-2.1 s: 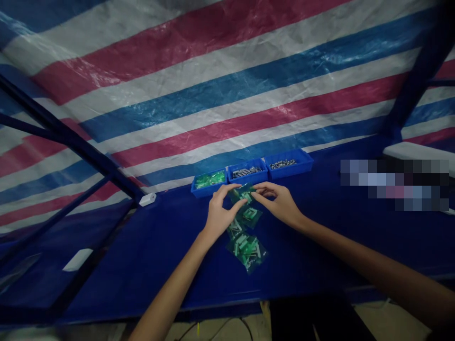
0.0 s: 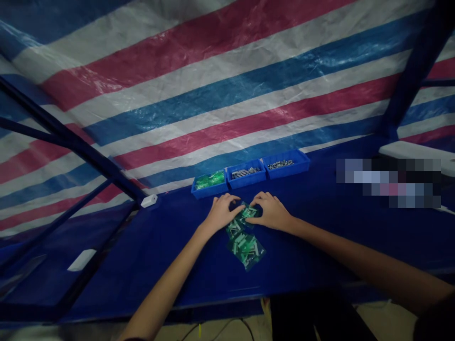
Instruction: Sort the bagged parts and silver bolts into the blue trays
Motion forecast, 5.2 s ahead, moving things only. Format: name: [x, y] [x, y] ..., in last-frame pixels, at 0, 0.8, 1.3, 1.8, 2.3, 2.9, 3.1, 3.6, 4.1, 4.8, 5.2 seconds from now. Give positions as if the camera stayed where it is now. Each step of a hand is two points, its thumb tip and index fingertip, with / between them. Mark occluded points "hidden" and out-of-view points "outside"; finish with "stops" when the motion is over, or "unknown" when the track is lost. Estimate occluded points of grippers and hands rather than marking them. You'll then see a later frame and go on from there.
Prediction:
green bag of parts: [247, 215] [240, 199] [244, 203] [213, 187] [200, 185] hidden hidden hidden hidden hidden hidden
green bag of parts: [234, 229] [234, 229] [234, 229] [234, 229] [234, 229] [234, 229] [234, 229] [240, 209] [238, 197] [242, 204] [216, 177]
green bag of parts: [241, 245] [241, 245] [241, 245] [241, 245] [241, 245] [241, 245] [241, 245] [258, 218] [253, 216] stops
green bag of parts: [251, 253] [251, 253] [251, 253] [251, 253] [251, 253] [251, 253] [251, 253] [263, 215] [268, 216] stops
left hand: [244, 205]/[242, 201] [238, 199]/[233, 205] [246, 209]/[245, 204] [221, 190]/[220, 187] [199, 185]/[201, 184] [212, 193]/[205, 180] [226, 216]/[229, 209] [245, 211]/[240, 208] [235, 197]/[232, 196] [242, 204]/[242, 203] [214, 177]/[216, 179]
right hand: [247, 220]/[251, 209] [247, 205]/[245, 194] [257, 198]/[249, 203] [250, 200]/[245, 188] [247, 207]/[242, 201] [246, 256]/[230, 227] [249, 275]/[228, 247] [257, 232]/[249, 223] [249, 202]/[247, 192] [247, 204]/[245, 198] [255, 188]/[252, 182]

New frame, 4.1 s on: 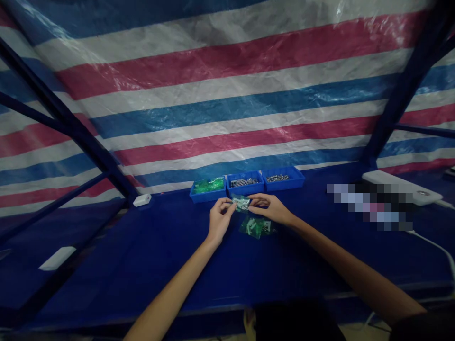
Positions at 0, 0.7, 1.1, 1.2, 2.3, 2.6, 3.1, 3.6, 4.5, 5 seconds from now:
green bag of parts: [242, 204] [247, 211] [224, 183] [226, 183] hidden hidden hidden hidden hidden hidden
green bag of parts: [251, 227] [251, 227] [251, 227] [251, 227] [251, 227] [251, 227] [251, 227] [251, 227] [251, 222] [259, 203]
left hand: [236, 204]/[232, 203] [243, 211]/[242, 210] [217, 183]/[218, 185] [217, 183]/[219, 184] [219, 184]/[216, 183] [218, 184]/[215, 183] unknown
right hand: [250, 210]/[247, 200] [247, 211]/[246, 206] [257, 197]/[254, 191] [258, 197]/[255, 191] [259, 197]/[253, 196] [258, 197]/[252, 197] [253, 209]/[247, 208] [253, 214]/[248, 212] [252, 232]/[250, 217] [263, 209]/[253, 196]

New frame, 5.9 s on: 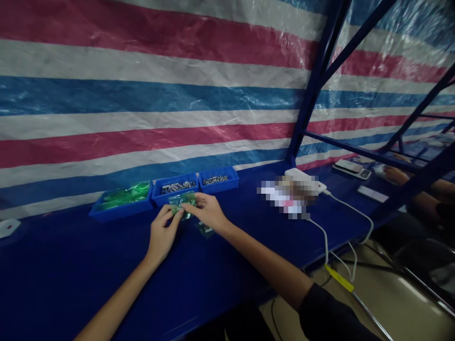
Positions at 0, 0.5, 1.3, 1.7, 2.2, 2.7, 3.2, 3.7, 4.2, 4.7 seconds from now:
green bag of parts: [182, 204] [181, 211] [89, 212] [102, 208] hidden hidden hidden hidden hidden hidden
green bag of parts: [205, 229] [205, 229] [205, 229] [205, 229] [205, 229] [201, 228] [174, 222] [169, 216] [120, 208] [109, 208]
left hand: [183, 212]/[186, 217] [179, 214]/[180, 216] [88, 213]/[96, 206] [108, 209]/[110, 206] [110, 206]/[106, 201] [193, 227]/[194, 222] [181, 211]/[179, 212] [179, 211]/[180, 207] [145, 202]/[148, 198] [125, 205]/[129, 201]
right hand: [182, 206]/[181, 198] [189, 209]/[182, 212] [199, 200]/[197, 187] [196, 211]/[193, 207] [194, 229]/[198, 220] [197, 227]/[200, 209] [183, 217]/[184, 209] [189, 208]/[189, 205] [188, 205]/[189, 197] [187, 205]/[190, 201]

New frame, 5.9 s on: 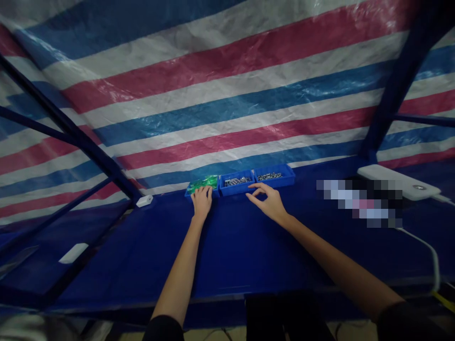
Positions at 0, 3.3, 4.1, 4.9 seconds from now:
blue plastic tray: [274, 177] [274, 177] [274, 177] [285, 193]
pile of silver bolts: [269, 176] [269, 176] [269, 176] [282, 192]
left hand: [212, 189]/[212, 189] [262, 218]/[266, 218] [257, 214]/[259, 214] [255, 211]/[255, 205]

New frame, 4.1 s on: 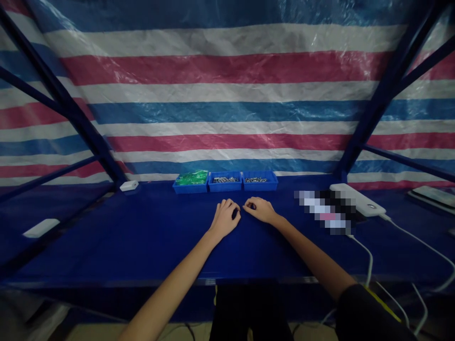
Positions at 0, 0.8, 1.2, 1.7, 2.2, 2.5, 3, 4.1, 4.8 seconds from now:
blue plastic tray: [259, 181] [266, 196] [281, 213] [277, 212] [276, 201] [275, 198] [259, 199] [258, 179] [261, 178]
pile of silver bolts: [255, 180] [264, 196] [281, 222] [275, 214] hidden hidden hidden [261, 214] [261, 214]
left hand: [238, 212]/[240, 212] [237, 208]/[238, 203] [272, 205]/[272, 194] [263, 204]/[267, 191] [271, 203]/[266, 188] [271, 204]/[265, 191] unknown
right hand: [245, 206]/[245, 209] [264, 209]/[262, 209] [279, 227]/[275, 214] [285, 209]/[282, 204] [276, 210]/[276, 197] [271, 210]/[287, 191] [261, 219]/[264, 196] [269, 172]/[270, 170] [280, 173]/[276, 170]

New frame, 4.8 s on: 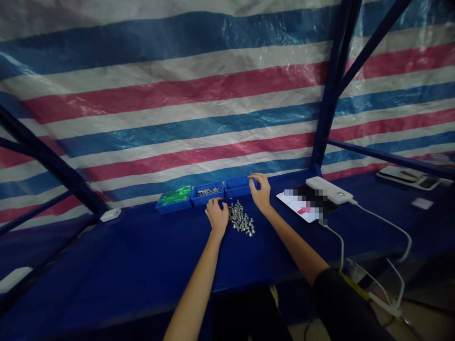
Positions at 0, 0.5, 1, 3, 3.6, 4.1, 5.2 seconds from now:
right hand: [253, 180]/[250, 178] [342, 336]/outside [220, 206]/[223, 213] [223, 213]/[232, 215] [245, 193]/[248, 204] [249, 193]/[248, 203] [244, 197]/[247, 206]

